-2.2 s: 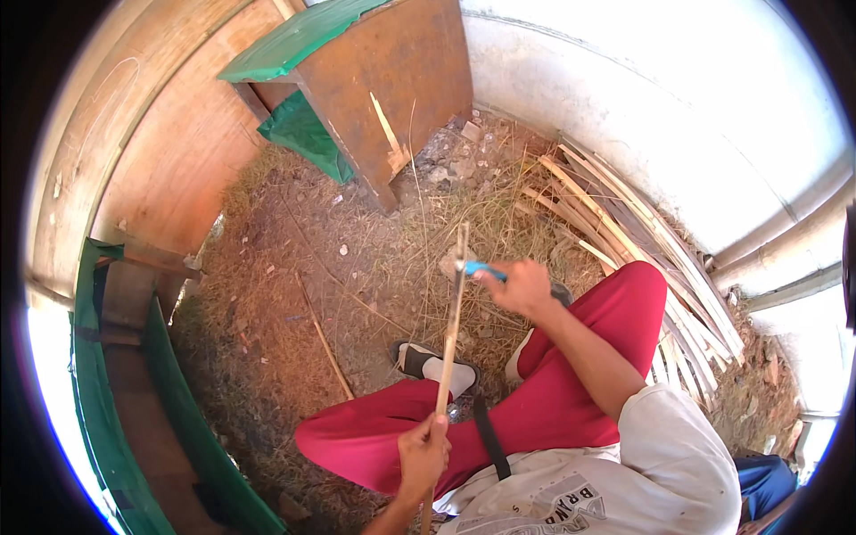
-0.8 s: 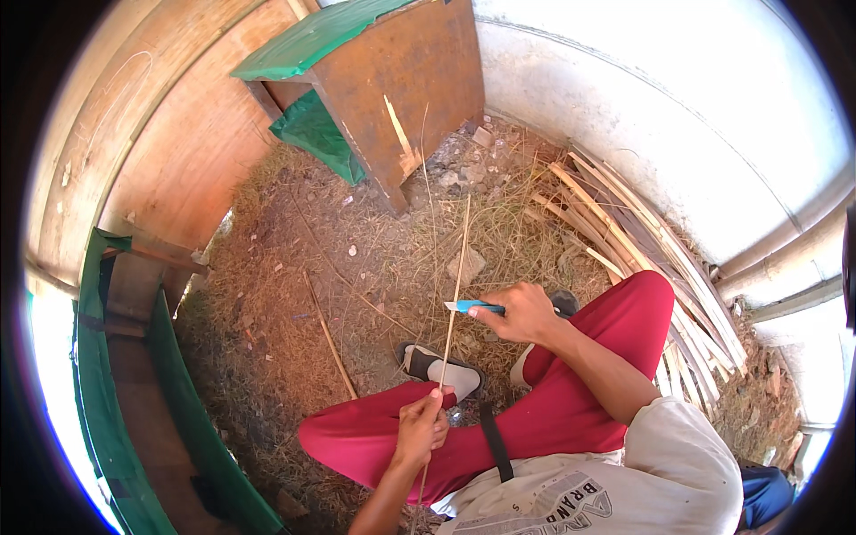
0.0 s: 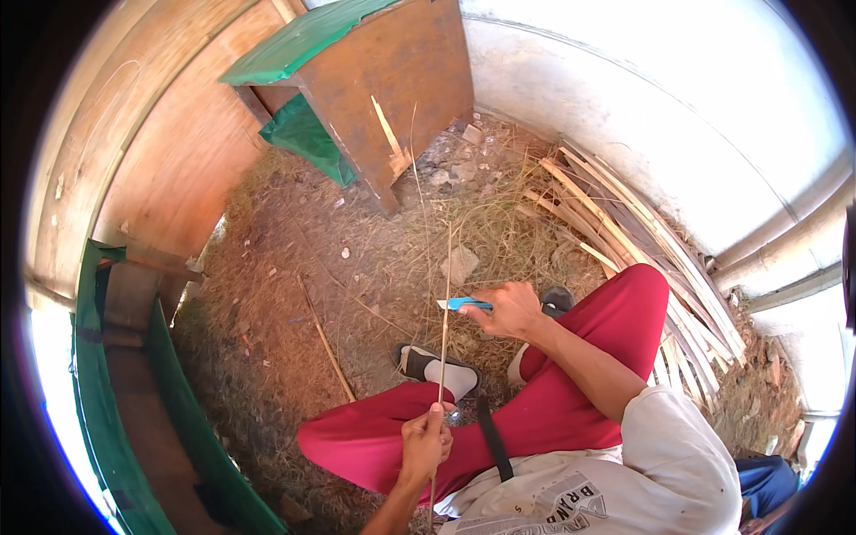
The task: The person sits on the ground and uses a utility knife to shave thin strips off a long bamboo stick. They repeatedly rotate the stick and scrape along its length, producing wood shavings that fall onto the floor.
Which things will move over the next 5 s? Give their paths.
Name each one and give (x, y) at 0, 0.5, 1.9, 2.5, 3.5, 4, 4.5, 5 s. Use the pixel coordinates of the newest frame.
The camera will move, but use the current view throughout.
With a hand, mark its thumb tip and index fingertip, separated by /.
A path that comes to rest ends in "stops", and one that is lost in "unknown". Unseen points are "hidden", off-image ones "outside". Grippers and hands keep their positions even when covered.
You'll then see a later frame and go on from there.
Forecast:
long bamboo strip: (441, 388) (457, 411) (439, 367) (441, 361) (430, 406) (432, 375) (441, 380) (448, 420)
blue utility knife: (468, 305) (507, 254) (481, 289) (476, 291) (510, 257) (473, 296) (469, 301) (497, 254)
left hand: (437, 405)/(453, 411) (440, 452)/(457, 457) (428, 379)/(443, 392) (430, 366)/(445, 389) (411, 436)/(424, 457) (415, 395)/(443, 421) (431, 391)/(446, 421) (429, 436)/(443, 465)
right hand: (464, 312)/(476, 299) (500, 258)/(516, 260) (474, 290)/(479, 290) (472, 297)/(482, 290) (504, 255)/(520, 264) (469, 301)/(474, 294) (466, 304)/(475, 294) (490, 264)/(503, 263)

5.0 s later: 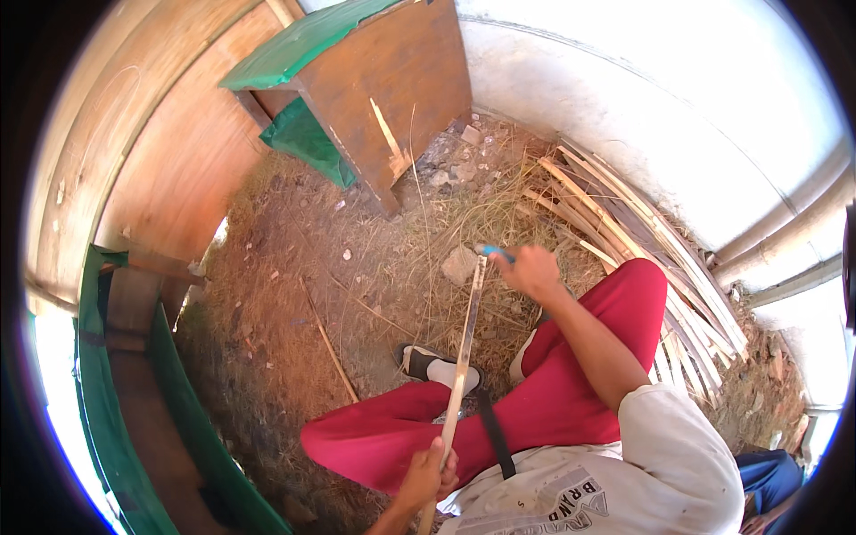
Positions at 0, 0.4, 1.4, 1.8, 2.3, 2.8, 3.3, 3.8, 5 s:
long bamboo strip: (451, 417) (425, 402) (443, 378) (454, 414) (449, 414) (425, 389) (435, 364) (439, 387) (397, 385)
blue utility knife: (498, 253) (482, 277) (465, 312) (491, 268) (504, 250) (475, 287) (466, 303) (470, 296) (518, 234)
left hand: (432, 434)/(446, 463) (411, 422)/(429, 451) (434, 387)/(451, 415) (445, 426)/(458, 455) (434, 441)/(447, 469) (411, 404)/(433, 421) (429, 378)/(443, 395) (435, 402)/(447, 420) (390, 403)/(398, 418)
right hand: (491, 262)/(504, 262) (473, 280)/(485, 284) (462, 319)/(471, 307) (481, 273)/(495, 270) (490, 260)/(503, 264) (469, 290)/(477, 289) (463, 309)/(471, 299) (470, 295)/(480, 284) (497, 237)/(502, 254)

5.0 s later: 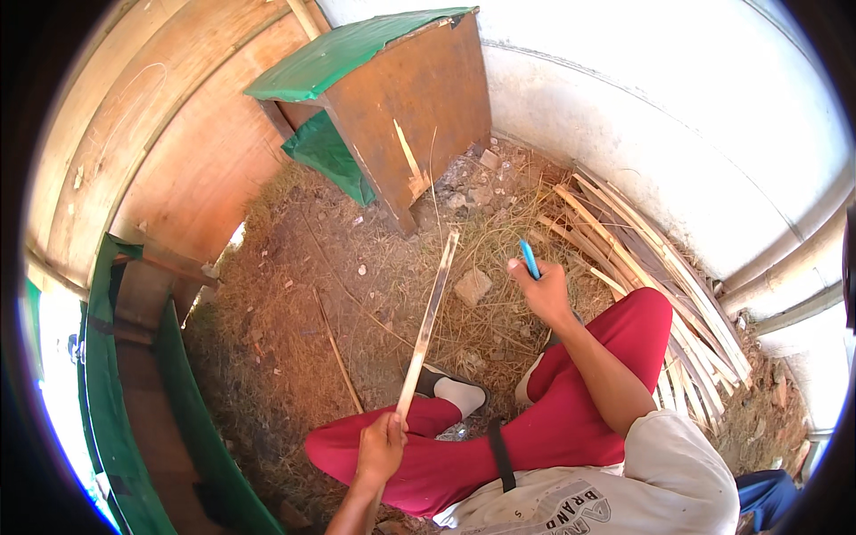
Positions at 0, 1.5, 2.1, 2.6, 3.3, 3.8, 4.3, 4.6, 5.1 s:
long bamboo strip: (405, 399) (377, 340) (373, 319) (392, 296) (417, 157) (499, 223) (491, 236) (469, 274) (473, 282)
blue utility knife: (530, 259) (493, 303) (497, 300) (511, 286) (500, 306) (521, 287) (508, 287) (493, 321) (491, 335)
left hand: (397, 415)/(403, 430) (419, 320)/(411, 318) (418, 363)/(394, 335) (378, 349)/(366, 336) (483, 336)/(478, 319) (454, 384)/(469, 384) (459, 363)/(472, 369) (453, 365)/(469, 377) (460, 367)/(475, 380)
right hand: (509, 262)/(513, 278) (487, 316)/(500, 305) (489, 316)/(504, 305) (506, 300)/(518, 290) (471, 318)/(470, 311) (486, 295)/(487, 283) (484, 302)/(490, 292) (494, 330)/(498, 315) (488, 342)/(490, 324)

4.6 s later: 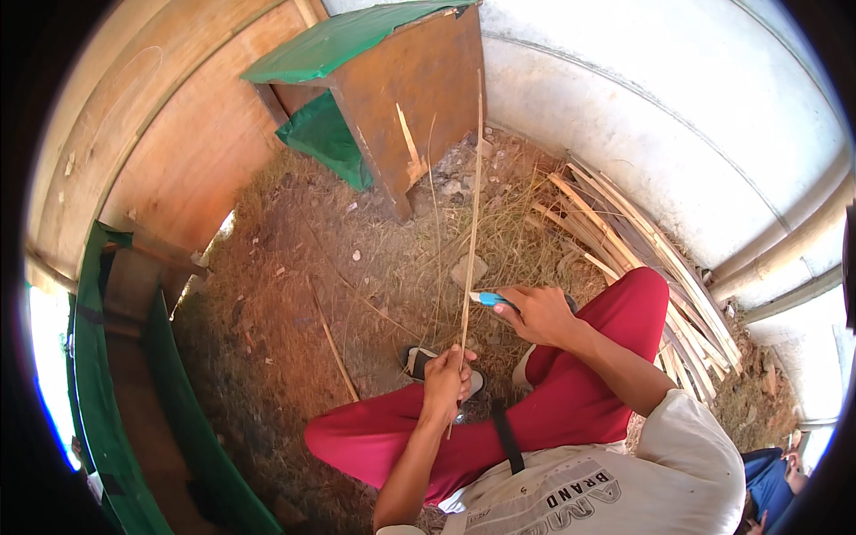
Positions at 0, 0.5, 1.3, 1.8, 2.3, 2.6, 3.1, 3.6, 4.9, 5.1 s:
long bamboo strip: (472, 254) (475, 263) (478, 273) (472, 277) (473, 273) (473, 284) (477, 315) (480, 328) (445, 371) (423, 346)
blue utility knife: (496, 301) (494, 315) (495, 314) (490, 315) (489, 311) (491, 303) (501, 276) (513, 224) (561, 152) (539, 154)
left hand: (457, 345)/(473, 357) (463, 348)/(478, 361) (464, 350)/(478, 367) (461, 355)/(475, 371) (460, 358)/(474, 374) (459, 372)/(473, 388) (449, 421)/(461, 439) (438, 473)/(446, 483) (399, 498)/(409, 503) (392, 500)/(404, 504)
right hand: (498, 309)/(501, 295) (492, 322)/(492, 305) (490, 321)/(501, 309) (486, 323)/(496, 311) (487, 317)/(497, 306) (487, 311)/(497, 300) (494, 279)/(504, 273) (511, 224)/(528, 226) (555, 156)/(573, 160) (532, 160)/(552, 164)

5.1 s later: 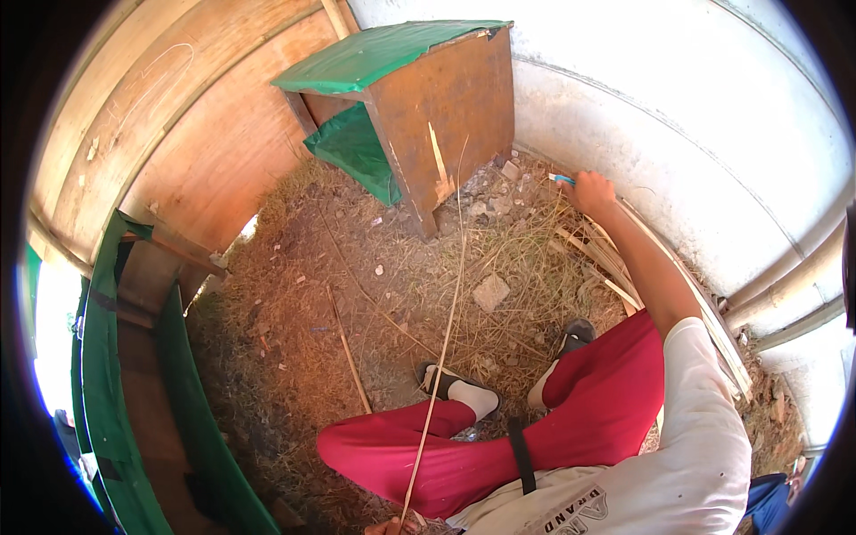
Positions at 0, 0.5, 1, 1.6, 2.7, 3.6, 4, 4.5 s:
long bamboo strip: (441, 364) (460, 325) (489, 321) (491, 317) (484, 341) (474, 371) (472, 368) (474, 386)
blue utility knife: (564, 179) (543, 271) (519, 297) (524, 285) (551, 241) (520, 296) (517, 314) (507, 329)
left hand: (399, 512)/(410, 518) (410, 505)/(426, 511) (430, 478)/(452, 490) (423, 469)/(457, 475) (390, 521)/(392, 514) (466, 386)/(476, 406) (471, 385)/(480, 394) (466, 382)/(479, 403)
right hand: (557, 186)/(576, 189) (521, 261)/(516, 279) (498, 292)/(493, 302) (496, 286)/(499, 289) (529, 234)/(521, 244) (510, 300)/(503, 293) (513, 319)/(513, 307) (503, 336)/(511, 322)

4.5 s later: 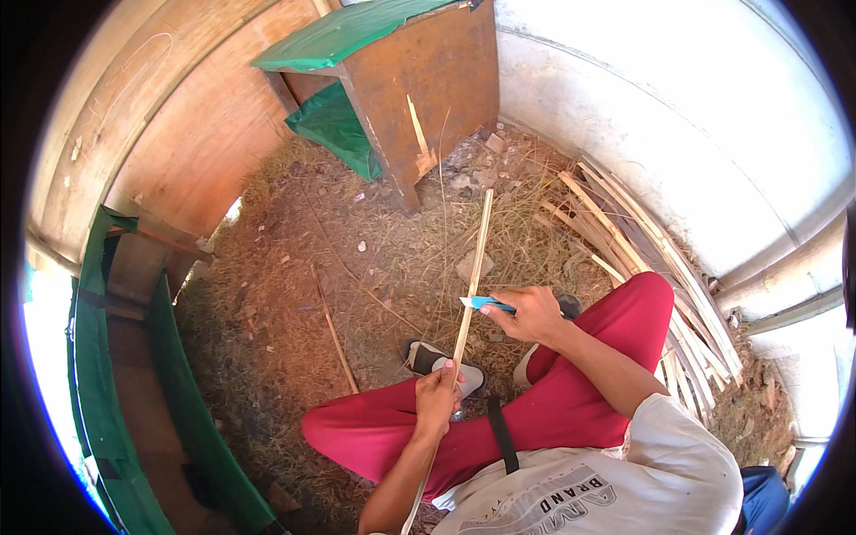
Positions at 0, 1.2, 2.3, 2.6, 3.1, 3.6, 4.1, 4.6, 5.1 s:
long bamboo strip: (456, 364) (426, 382) (454, 367) (459, 386) (442, 384) (456, 369) stops
left hand: (448, 359)/(462, 381) (419, 393)/(424, 415) (448, 359)/(459, 382) (456, 376)/(465, 398) (432, 383)/(442, 409) (446, 372)/(457, 394) (456, 376)/(453, 391) (453, 379)/(445, 396) (453, 376)/(448, 395)
right hand: (485, 312)/(494, 297) (527, 278)/(547, 283) (480, 314)/(486, 301) (498, 287)/(511, 283) (491, 298)/(493, 295) (486, 310)/(489, 301) stops

